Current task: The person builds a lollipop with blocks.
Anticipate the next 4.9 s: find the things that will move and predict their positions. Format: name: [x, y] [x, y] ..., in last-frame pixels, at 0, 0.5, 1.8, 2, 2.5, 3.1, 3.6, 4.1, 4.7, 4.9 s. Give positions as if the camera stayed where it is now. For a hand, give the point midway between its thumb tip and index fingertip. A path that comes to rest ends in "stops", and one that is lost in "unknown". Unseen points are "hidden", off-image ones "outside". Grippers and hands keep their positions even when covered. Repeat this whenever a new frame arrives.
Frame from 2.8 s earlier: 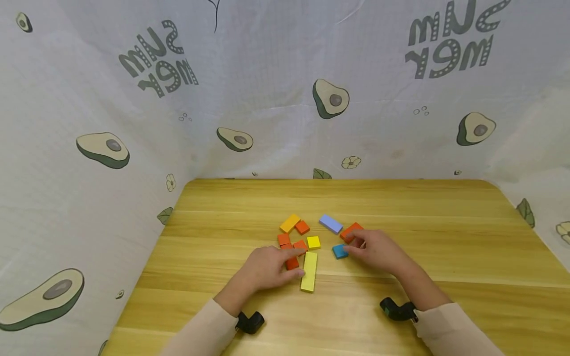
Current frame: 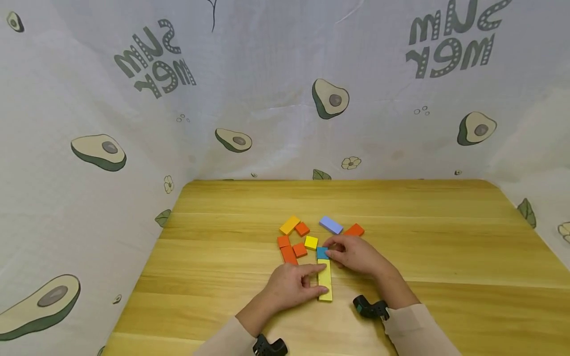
red rectangular block: [354, 231] [354, 231] [354, 231] [354, 231] [353, 234] [352, 238] [350, 241] [339, 245] [336, 247] [332, 247]
right hand: [336, 254] [336, 255] [337, 252] [347, 242] [371, 230] [370, 240] [368, 246] [359, 248] [355, 250] [352, 250]

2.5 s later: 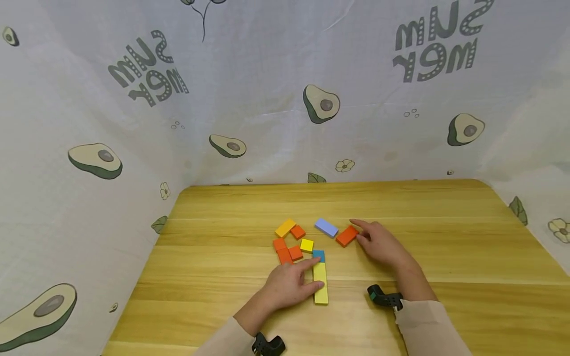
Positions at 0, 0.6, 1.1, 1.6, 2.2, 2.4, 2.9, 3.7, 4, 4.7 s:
red rectangular block: [347, 235] [347, 239] [344, 242] [334, 246] [331, 249] [327, 248] [323, 248] [317, 248] stops
right hand: [365, 231] [364, 241] [362, 247] [353, 249] [350, 251] [346, 252] [342, 252] [337, 251] stops

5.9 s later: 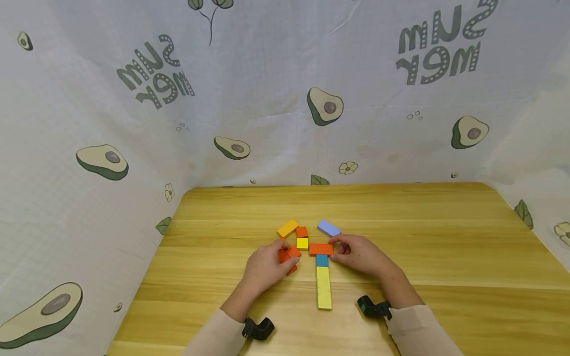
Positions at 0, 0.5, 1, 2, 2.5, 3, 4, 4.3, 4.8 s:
red square block: [294, 253] [293, 255] [304, 242] [314, 237] stops
left hand: [305, 256] [302, 259] [315, 246] [324, 236] [326, 239] [325, 239] [286, 238] [286, 247] [287, 248]

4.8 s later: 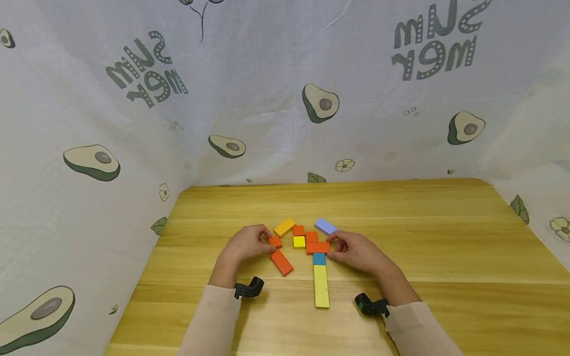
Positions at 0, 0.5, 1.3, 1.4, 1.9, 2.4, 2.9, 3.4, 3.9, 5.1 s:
red square block: [275, 241] [281, 232] [323, 236] stops
left hand: [283, 247] [291, 237] [332, 238] [332, 238] [332, 239] [330, 242] [332, 240] [322, 240] [324, 244] [338, 279]

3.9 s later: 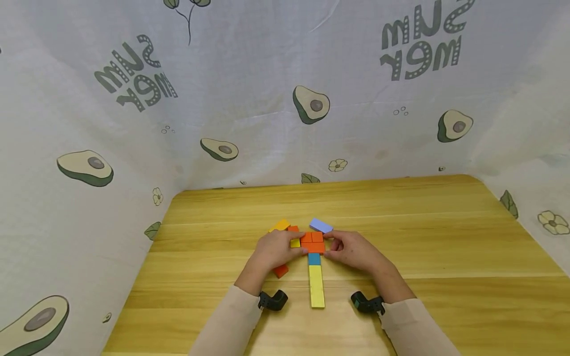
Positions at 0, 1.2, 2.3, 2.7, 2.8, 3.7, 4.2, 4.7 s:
left hand: [318, 244] [332, 279] stops
right hand: [334, 247] [335, 248] [344, 227] [334, 226] [334, 227] [344, 229] [341, 235] [340, 235]

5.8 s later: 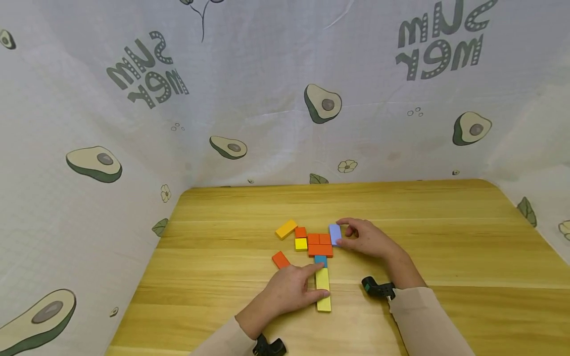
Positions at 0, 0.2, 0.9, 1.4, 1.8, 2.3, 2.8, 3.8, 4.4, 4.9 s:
red rectangular block: [281, 261] [281, 261] [283, 264] [287, 267] [296, 267] [299, 255] [301, 245] [303, 235] stops
yellow square block: [301, 244] [301, 244] [301, 244] [301, 244] [301, 244] [300, 237] [301, 229] [303, 219] stops
red square block: [300, 232] [300, 232] [300, 232] [300, 232] [300, 232] [302, 227] [302, 219] [303, 210] stops
left hand: [339, 282] [339, 281] [294, 268] [297, 274] [309, 269] [308, 255] [311, 245] [313, 235] stops

